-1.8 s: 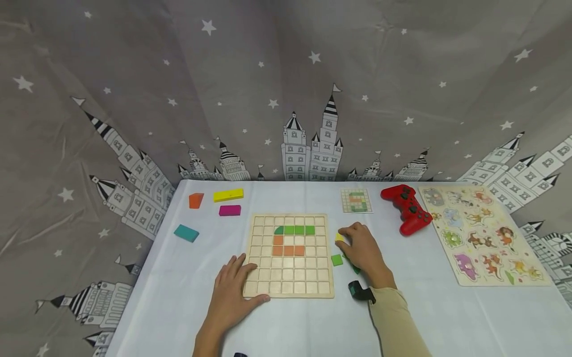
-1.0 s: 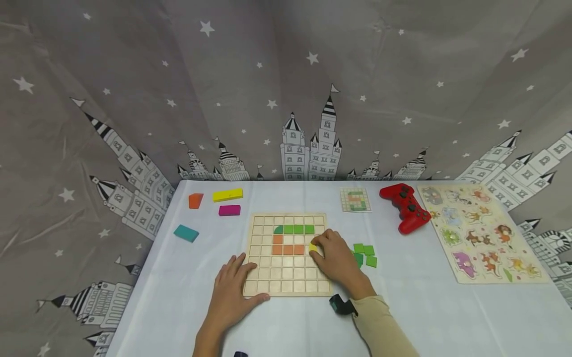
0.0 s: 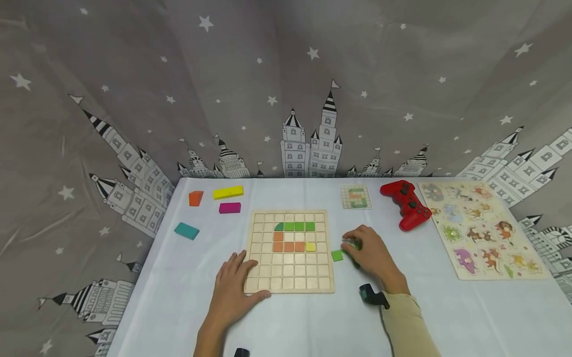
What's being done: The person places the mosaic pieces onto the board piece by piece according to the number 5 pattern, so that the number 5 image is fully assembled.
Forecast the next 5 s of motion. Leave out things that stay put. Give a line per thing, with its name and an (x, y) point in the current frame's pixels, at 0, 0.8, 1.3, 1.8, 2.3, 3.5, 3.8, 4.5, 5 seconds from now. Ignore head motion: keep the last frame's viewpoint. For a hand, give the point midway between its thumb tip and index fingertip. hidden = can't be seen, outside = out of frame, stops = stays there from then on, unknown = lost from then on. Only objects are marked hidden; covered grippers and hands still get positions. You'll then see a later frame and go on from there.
light green square tile: (337, 256) (337, 251) (316, 255) (311, 257) stops
light green square tile: (350, 248) (350, 248) (350, 248) (350, 248) (349, 247) (342, 243) (339, 244) (311, 272) (312, 269)
right hand: (330, 244) (327, 253) (307, 256) (302, 258) (326, 249) (333, 244) (330, 245) (303, 273) (303, 270)

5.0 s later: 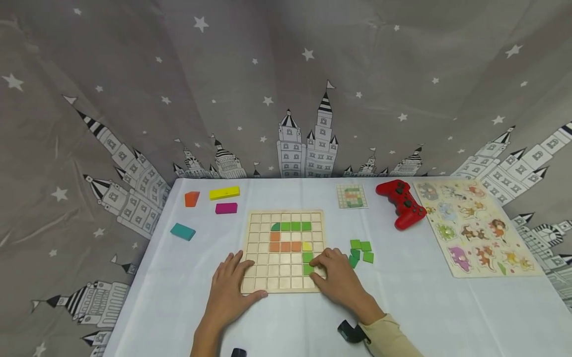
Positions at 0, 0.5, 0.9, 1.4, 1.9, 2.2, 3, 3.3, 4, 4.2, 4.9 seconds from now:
dark green quarter-circle tile: (353, 262) (353, 262) (352, 261) (347, 261) (344, 263) (343, 266) (312, 282) (309, 282) stops
right hand: (300, 270) (327, 263) (342, 265) (337, 260) (333, 266) (331, 267) (302, 282) (298, 281) (299, 280) (312, 271) (357, 257)

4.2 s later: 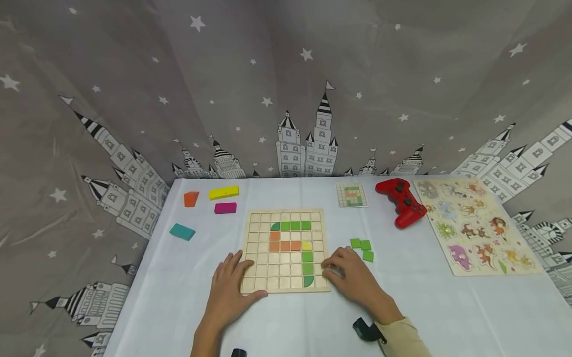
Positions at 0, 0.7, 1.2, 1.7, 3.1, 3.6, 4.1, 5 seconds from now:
light green square tile: (368, 256) (368, 256) (367, 255) (312, 272) (297, 282) stops
right hand: (312, 271) (357, 257) (355, 257) (302, 275) (287, 281) (298, 270) (357, 242) (354, 245)

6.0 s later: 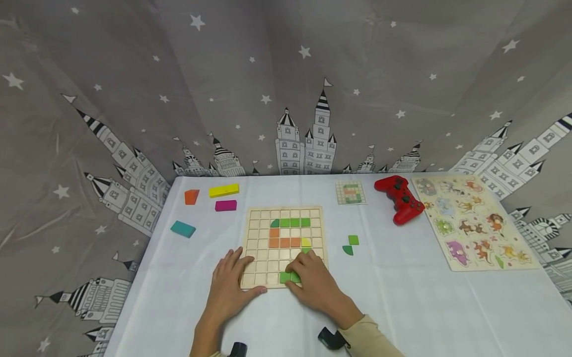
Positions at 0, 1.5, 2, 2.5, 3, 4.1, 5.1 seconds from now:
dark green quarter-circle tile: (349, 249) (346, 249) (344, 251) (316, 257) (273, 277) stops
right hand: (276, 276) (337, 254) (335, 254) (307, 260) (265, 275) (266, 275) (344, 240)

